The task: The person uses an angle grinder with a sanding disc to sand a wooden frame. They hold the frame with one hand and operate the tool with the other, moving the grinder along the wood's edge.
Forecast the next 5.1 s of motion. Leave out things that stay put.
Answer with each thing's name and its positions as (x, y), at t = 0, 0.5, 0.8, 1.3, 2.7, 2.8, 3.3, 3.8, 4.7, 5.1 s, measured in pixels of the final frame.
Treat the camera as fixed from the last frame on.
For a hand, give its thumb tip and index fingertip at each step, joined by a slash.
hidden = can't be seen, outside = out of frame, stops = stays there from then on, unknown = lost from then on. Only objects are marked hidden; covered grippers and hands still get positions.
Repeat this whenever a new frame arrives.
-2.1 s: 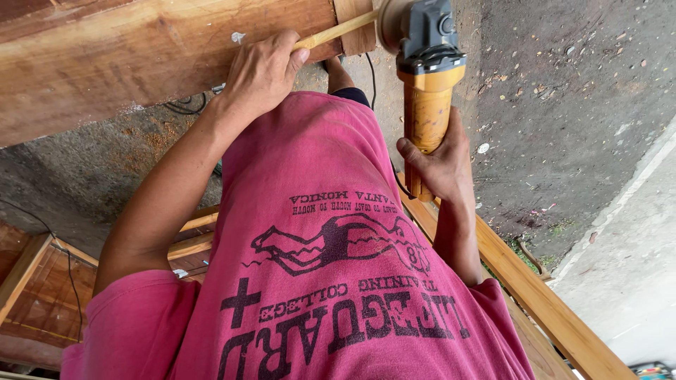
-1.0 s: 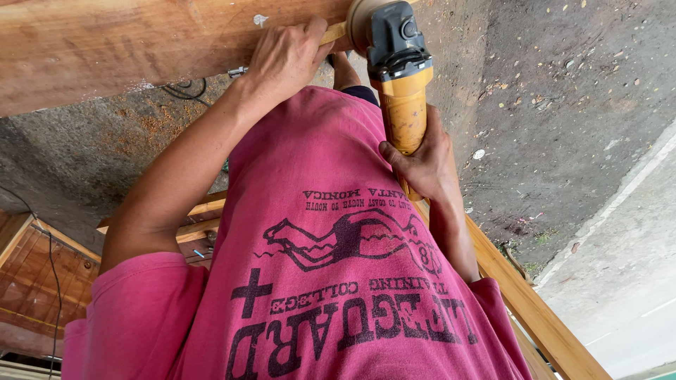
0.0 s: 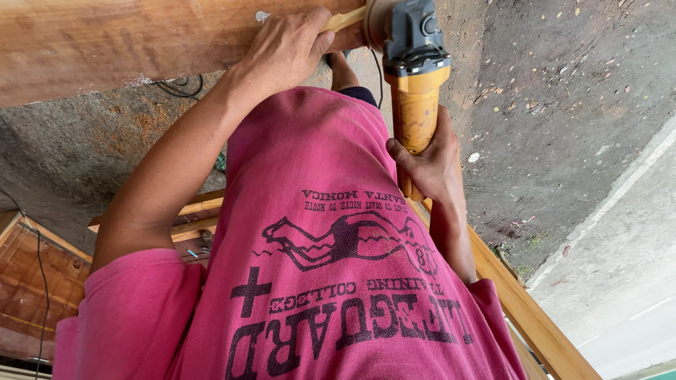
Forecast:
yellow angle grinder: (416, 92) (433, 84) (442, 89) (434, 96) (456, 94) (458, 96) (423, 99) (450, 98) (451, 89) (398, 100)
thin wooden stick: (350, 18) (355, 20) (360, 17) (354, 30) (355, 26) (354, 23) (349, 23) (350, 19) (360, 16) (335, 26)
left hand: (330, 33)/(316, 35) (333, 36)/(321, 37) (330, 36)/(318, 37) (326, 50)/(316, 41) (326, 45)/(317, 39) (324, 39)/(311, 43) (322, 38)/(314, 40) (322, 31)/(314, 27) (326, 25)/(309, 41) (328, 28)/(305, 45)
right hand: (389, 141)/(420, 112) (403, 135)/(436, 106) (410, 138)/(440, 110) (405, 144)/(435, 118) (423, 138)/(454, 112) (420, 139)/(452, 113) (400, 144)/(431, 113) (415, 142)/(445, 117) (416, 136)/(449, 106) (381, 148)/(413, 109)

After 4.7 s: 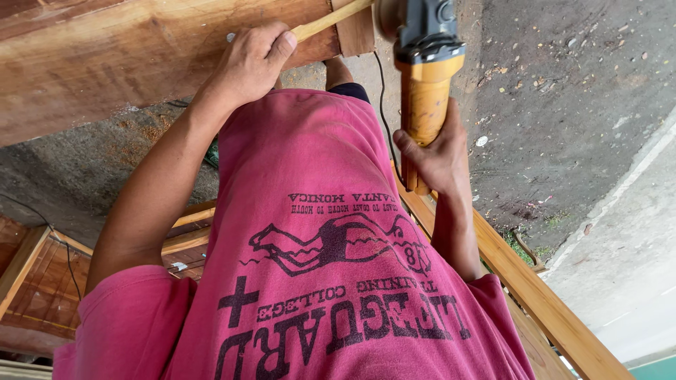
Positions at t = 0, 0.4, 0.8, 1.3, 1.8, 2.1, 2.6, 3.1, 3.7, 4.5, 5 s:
yellow angle grinder: (427, 84) (375, 100) (417, 89) (432, 85) (381, 101) (422, 88) (427, 84) (413, 93) (399, 93) (398, 92) (407, 87)
thin wooden stick: (330, 19) (306, 32) (326, 24) (330, 28) (313, 40) (324, 35) (329, 30) (324, 27) stops
left hand: (295, 33)/(283, 49) (297, 35)/(280, 53) (300, 38)/(286, 48) (304, 49)/(291, 48) (297, 56)/(285, 54) (299, 57)/(285, 54) (298, 56)/(285, 51) (290, 42)/(283, 44) (296, 41)/(288, 51) (296, 31)/(286, 48) (296, 29)/(287, 48)
right hand: (396, 134)/(428, 100) (363, 150)/(392, 108) (384, 138)/(417, 109) (401, 134)/(429, 107) (369, 152)/(397, 110) (390, 136)/(419, 104) (400, 135)/(431, 104) (387, 141)/(415, 112) (374, 143)/(405, 110) (375, 143)/(404, 108) (381, 139)/(414, 105)

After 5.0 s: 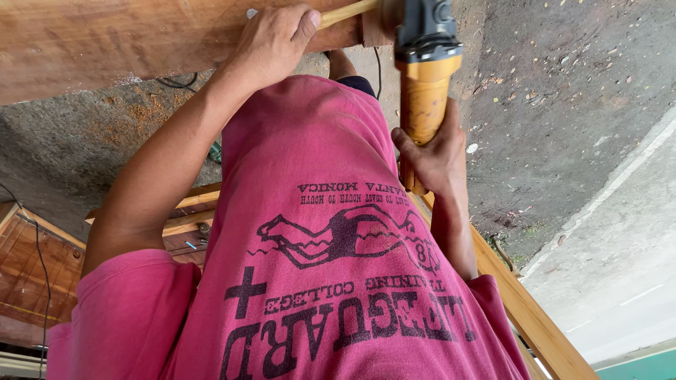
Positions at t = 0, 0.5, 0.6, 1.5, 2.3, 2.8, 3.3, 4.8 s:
yellow angle grinder: (426, 82) (418, 88) (445, 82) (461, 88) (437, 91) (429, 81) (393, 82) (410, 83)
thin wooden stick: (346, 12) (344, 13) (344, 11) (342, 11) (348, 15) (343, 15) (323, 12) (339, 9)
left hand: (318, 11)/(304, 31) (317, 10)/(306, 28) (314, 6)/(305, 32) (307, 5)/(304, 43) (315, 23)/(300, 34) (317, 21)/(306, 35) (310, 2)/(315, 13) (317, 18)/(310, 21)
right hand: (394, 133)/(430, 102) (391, 136)/(423, 103) (409, 131)/(442, 105) (419, 133)/(449, 107) (404, 139)/(436, 107) (400, 131)/(431, 100) (375, 135)/(407, 97) (384, 135)/(416, 100)

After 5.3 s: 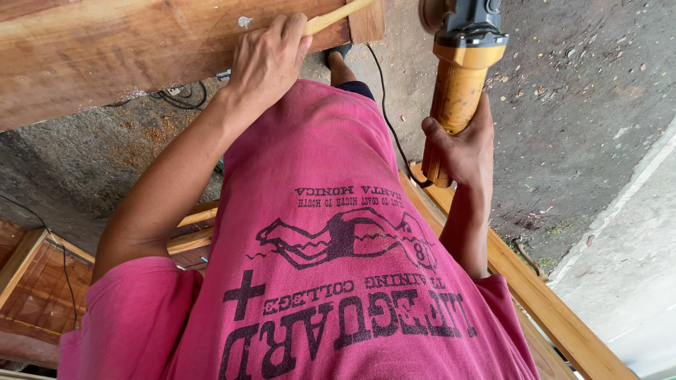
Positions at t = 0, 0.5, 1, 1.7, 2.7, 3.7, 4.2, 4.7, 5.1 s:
yellow angle grinder: (464, 72) (386, 87) (470, 80) (383, 87) (415, 78) (389, 84) (492, 65) (487, 57) (490, 52)
thin wooden stick: (336, 16) (314, 28) (323, 21) (311, 26) (321, 3) (312, 18) outside outside outside
left hand: (307, 33)/(297, 25) (304, 40)/(294, 35) (286, 46)/(278, 33) (295, 43)/(290, 25) (276, 15)/(282, 34) (283, 12)/(297, 41) (245, 7)/(271, 36) outside/(268, 20) (303, 12)/outside
right hand: (425, 122)/(454, 92) (374, 140)/(401, 96) (429, 128)/(460, 101) (372, 140)/(400, 99) (390, 132)/(421, 96) (376, 138)/(405, 95) (448, 109)/(474, 85) (443, 105)/(469, 83) (446, 104)/(472, 78)

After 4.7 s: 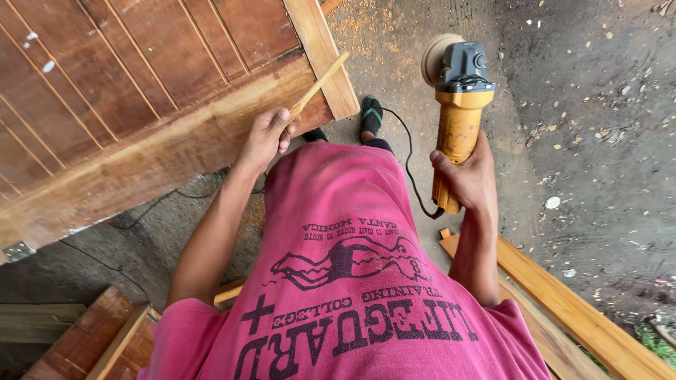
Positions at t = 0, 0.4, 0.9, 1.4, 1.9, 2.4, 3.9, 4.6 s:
yellow angle grinder: (462, 113) (463, 109) (443, 112) (444, 112) (454, 91) (434, 108) (415, 121) (417, 123)
thin wooden stick: (318, 85) (328, 95) (354, 81) (344, 76) (335, 85) (349, 93) (344, 99) (344, 100)
left hand: (286, 109)/(296, 121) (319, 112)/(305, 91) (333, 92)/(336, 81) (328, 87)/(331, 77) (327, 101)/(326, 84) (336, 107)/(331, 111) (332, 113)/(326, 111) (328, 116)/(324, 120)
right hand: (433, 156)/(456, 135) (436, 154)/(457, 131) (429, 160)/(435, 134) (433, 163)/(435, 135) (437, 144)/(447, 110) (424, 155)/(440, 124) (407, 166)/(424, 134) (408, 168)/(427, 134)

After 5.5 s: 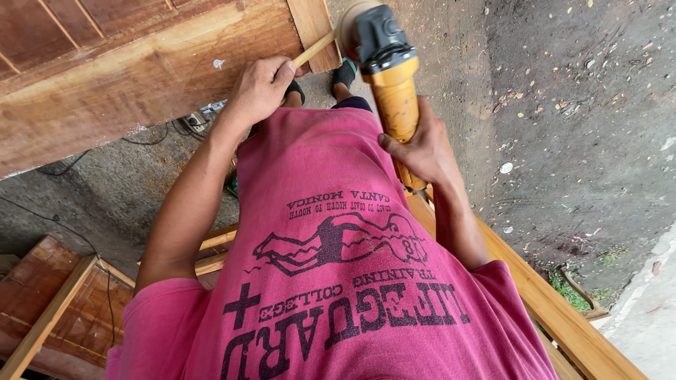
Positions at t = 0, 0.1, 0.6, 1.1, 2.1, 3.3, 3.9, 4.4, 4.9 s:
yellow angle grinder: (392, 89) (385, 89) (386, 90) (400, 84) (457, 59) (408, 82) (412, 82) (401, 86) (452, 28)
thin wooden stick: (314, 50) (312, 51) (309, 50) (312, 46) (294, 18) (317, 50) (316, 51) (309, 54) (288, 33)
left hand: (292, 61)/(299, 69) (291, 60)/(299, 69) (292, 57)/(297, 68) (291, 50)/(290, 68) (275, 49)/(293, 49) (294, 63)/(302, 79) (292, 60)/(289, 72) (286, 57)/(293, 76) (273, 63)/(300, 63)
right hand: (382, 140)/(404, 105) (378, 141)/(401, 104) (377, 142)/(398, 106) (383, 134)/(406, 99) (428, 104)/(443, 82) (394, 135)/(417, 103) (395, 134)/(419, 102) (388, 138)/(408, 103) (420, 84)/(431, 65)

